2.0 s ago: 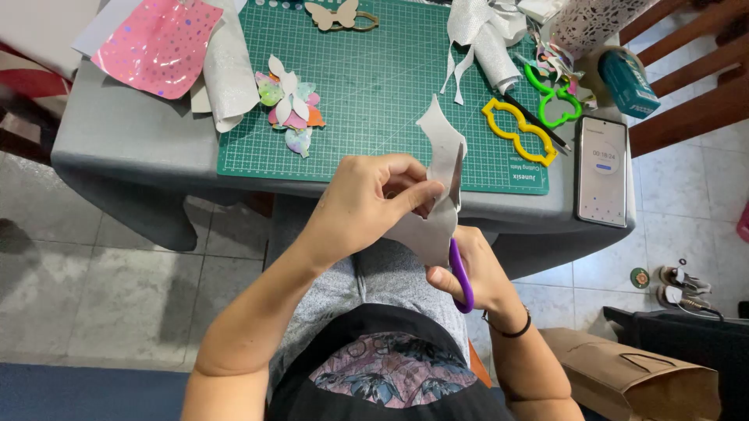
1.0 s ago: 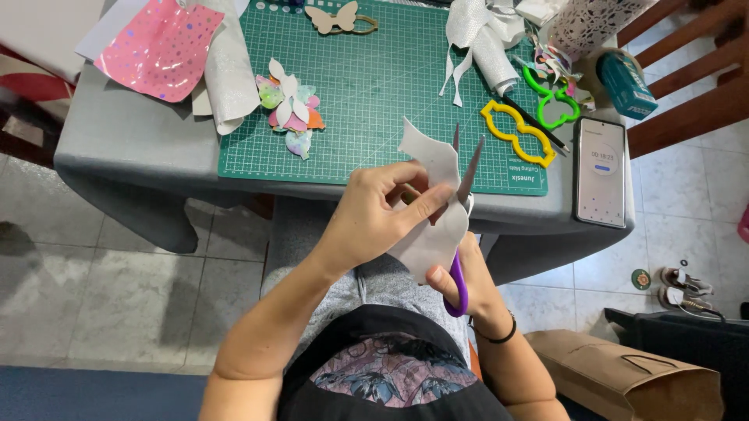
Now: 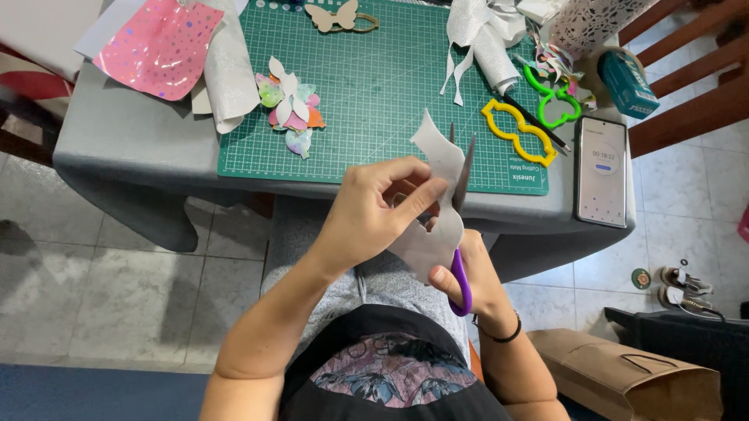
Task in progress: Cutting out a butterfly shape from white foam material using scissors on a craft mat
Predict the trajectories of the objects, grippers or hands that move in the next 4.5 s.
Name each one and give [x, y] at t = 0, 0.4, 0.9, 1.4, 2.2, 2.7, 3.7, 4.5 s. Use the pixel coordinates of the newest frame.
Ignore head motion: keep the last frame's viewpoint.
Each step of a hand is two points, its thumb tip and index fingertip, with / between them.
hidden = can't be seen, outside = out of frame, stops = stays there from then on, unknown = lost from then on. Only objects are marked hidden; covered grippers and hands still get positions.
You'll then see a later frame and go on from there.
purple-handled scissors: [456, 232] [455, 229] [456, 227] [459, 225] [464, 225] [462, 223] [453, 227] [460, 204]
white foam sheet: [440, 205] [441, 201] [444, 197] [446, 194] [453, 192] [454, 197] [445, 209] [435, 174]
left hand: [445, 184]/[436, 203] [445, 184]/[438, 206] [446, 186]/[442, 200] [446, 184]/[446, 198] [447, 190]/[456, 200] [447, 196]/[450, 209] [447, 194]/[449, 205] [427, 168]/[424, 177]
right hand: [423, 271]/[425, 270] [428, 274]/[428, 273] [429, 278]/[428, 266] [431, 277]/[441, 270] [441, 281]/[450, 266] [444, 282]/[455, 261] [425, 268]/[433, 279] [443, 245]/[455, 235]

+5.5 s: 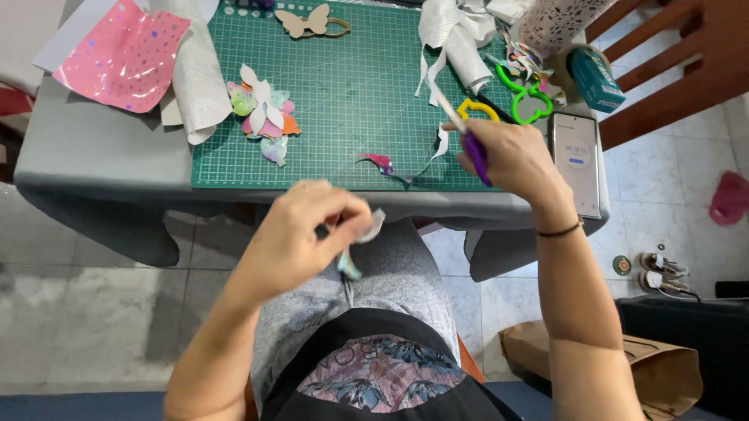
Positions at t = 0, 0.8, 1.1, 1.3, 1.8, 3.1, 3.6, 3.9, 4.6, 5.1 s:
purple-handled scissors: [461, 129] [537, 87] [485, 145] [518, 131] [475, 181] [428, 235] stops
white foam sheet: [360, 237] [393, 231] [419, 196] [426, 121] [388, 147] [402, 154] [404, 158] [406, 175] [385, 137] [406, 132]
left hand: [373, 224]/[370, 228] [386, 231]/[395, 197] [423, 173]/[441, 129] [397, 159]/[391, 171] [395, 161]/[397, 161] [403, 185]/[410, 186] [413, 192]/[412, 195] [412, 196]/[412, 198] [416, 196]/[409, 191] [416, 197]/[400, 193]
right hand: [457, 159]/[474, 149] [482, 127]/[506, 126] [428, 194]/[456, 188] [440, 156]/[478, 164] [429, 216]/[439, 213] [409, 289]/[415, 269] [410, 291]/[416, 272] [411, 295]/[406, 275] [417, 299]/[406, 281] [418, 295]/[409, 276]

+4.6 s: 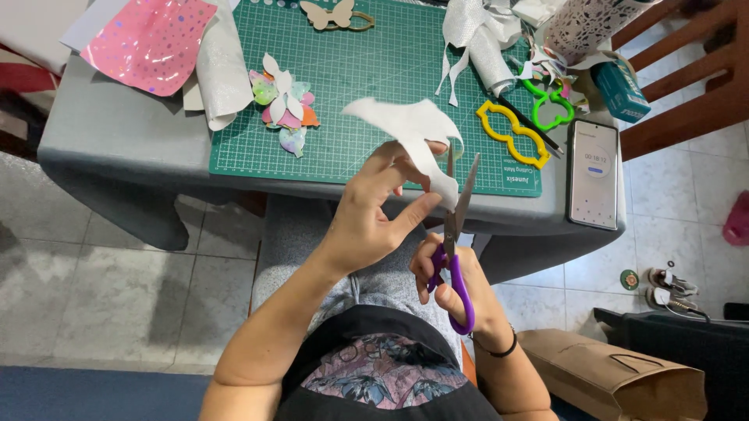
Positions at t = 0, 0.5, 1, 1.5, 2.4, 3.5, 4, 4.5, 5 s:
white foam sheet: [417, 133] [437, 129] [441, 130] [432, 143] [456, 142] [463, 146] [459, 145] [464, 157] [458, 165]
left hand: [444, 194]/[437, 188] [442, 195]/[427, 190] [442, 193]/[432, 191] [445, 193]/[433, 191] [446, 203]/[437, 203] [446, 204]/[436, 205] [446, 208]/[435, 207] [455, 201]/[448, 204] [452, 202]/[440, 206]
right hand: [436, 297]/[423, 279] [437, 293]/[425, 274] [438, 292]/[424, 274] [438, 291]/[433, 281] [446, 302]/[439, 281] [446, 300]/[434, 275] [443, 301]/[446, 285] [445, 304]/[438, 277] [440, 296]/[446, 281]

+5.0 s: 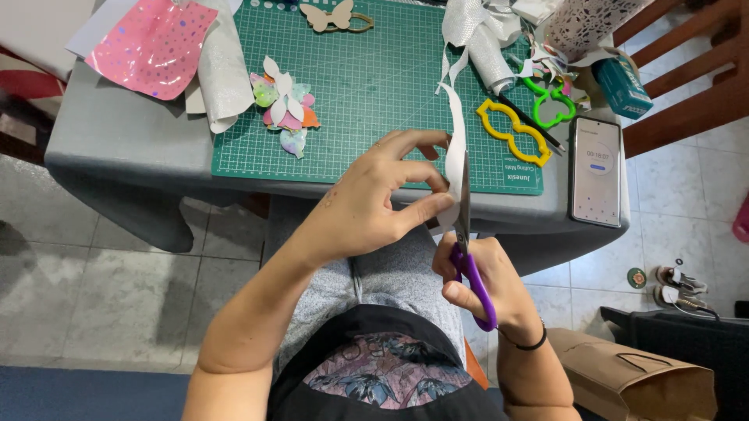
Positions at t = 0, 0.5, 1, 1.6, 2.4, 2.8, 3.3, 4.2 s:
purple-handled scissors: [462, 237] [461, 236] [460, 235] [461, 236] [449, 238] stops
white foam sheet: [455, 161] [452, 167] [452, 175] [450, 177] [446, 176] [444, 169] [444, 173] [451, 165]
left hand: [450, 199]/[438, 203] [446, 207]/[434, 209] [442, 212]/[434, 213] [439, 214]/[435, 216] [435, 198]/[435, 197] [438, 207]/[434, 208] [441, 209]/[436, 210] [443, 197]/[441, 201]
right hand: [440, 294]/[446, 279] [443, 292]/[446, 276] [442, 292]/[461, 283] [442, 291]/[462, 284] [424, 280]/[438, 275] [413, 280]/[418, 277] [413, 281]/[420, 278] [421, 281]/[416, 270]

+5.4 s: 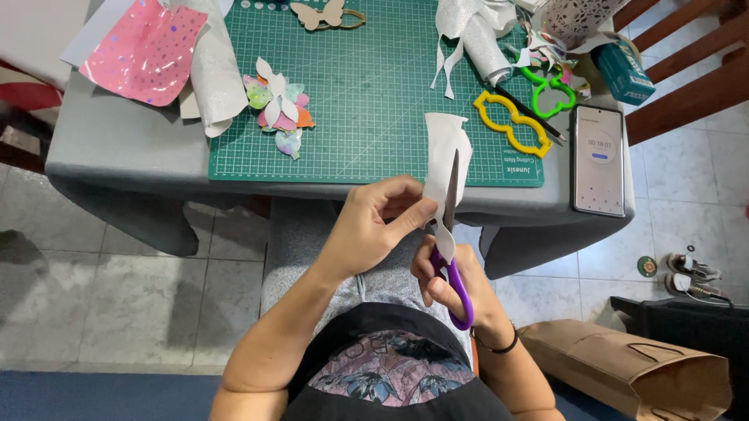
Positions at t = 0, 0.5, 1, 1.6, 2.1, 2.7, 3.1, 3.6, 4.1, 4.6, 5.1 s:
purple-handled scissors: [445, 241] [444, 239] [445, 239] [445, 240] [449, 237] [451, 236] [451, 236] [440, 237] [447, 231] [465, 225] [459, 243]
white foam sheet: [446, 167] [451, 173] [455, 176] [462, 182] [468, 193] [470, 198] [470, 197] [456, 180] [455, 171] [360, 267] [361, 250]
small white two-lobed foam cutout: hidden hidden hidden hidden hidden hidden hidden hidden [425, 223] [327, 153] [290, 83]
left hand: [435, 202]/[433, 210] [436, 202]/[438, 209] [435, 207]/[439, 210] [433, 209]/[438, 214] [433, 217]/[439, 223] [430, 215]/[435, 221] [430, 216]/[433, 221] [433, 211]/[434, 216] [424, 203]/[428, 203] [325, 137]/[325, 131] [398, 261]/[356, 256]
right hand: [426, 289]/[426, 282] [426, 294]/[419, 274] [423, 291]/[435, 289] [424, 295]/[428, 280] [438, 300]/[439, 280] [435, 296]/[451, 280] [435, 293]/[455, 281] [413, 282]/[427, 285] [415, 278]/[431, 276] [423, 242]/[444, 244] [419, 262]/[437, 265]

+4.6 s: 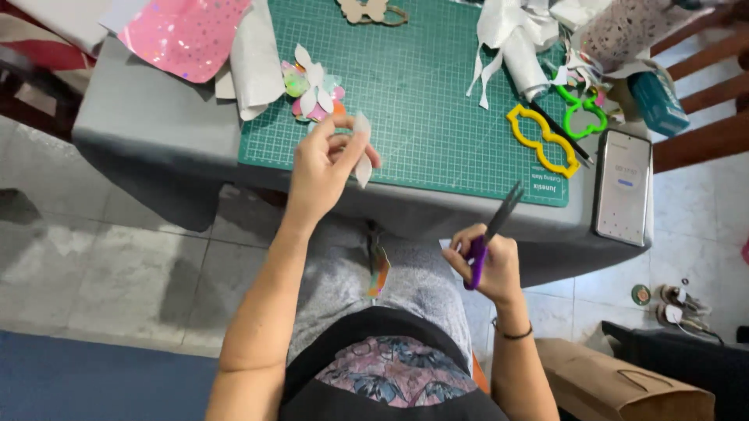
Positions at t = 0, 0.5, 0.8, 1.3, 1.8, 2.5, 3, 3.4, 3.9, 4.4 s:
purple-handled scissors: [488, 236] [478, 254] [469, 263] [483, 207] [493, 209] [463, 242] [429, 251] [436, 257] [444, 263] [443, 263]
white foam sheet: [378, 267] [377, 249] [382, 256] [397, 200] [407, 203] [406, 187] [410, 194] [410, 203] [417, 211] [410, 206]
small white two-lobed foam cutout: [363, 150] [335, 76] stops
left hand: [364, 134]/[364, 128] [412, 264]/[369, 254] [378, 264]/[371, 265] [418, 197]/[400, 228] [418, 203]/[387, 231] [418, 202]/[412, 194] [424, 204]/[412, 210] [437, 216]/[421, 223] [440, 229]/[422, 241] [435, 231]/[425, 237]
right hand: [443, 249]/[465, 253] [436, 268]/[454, 273] [427, 276]/[446, 280] [423, 223]/[445, 228] [435, 223]/[457, 227] [428, 283]/[425, 261] [397, 296]/[399, 272] [408, 305]/[406, 269] [414, 318]/[409, 277] [409, 318]/[406, 289]

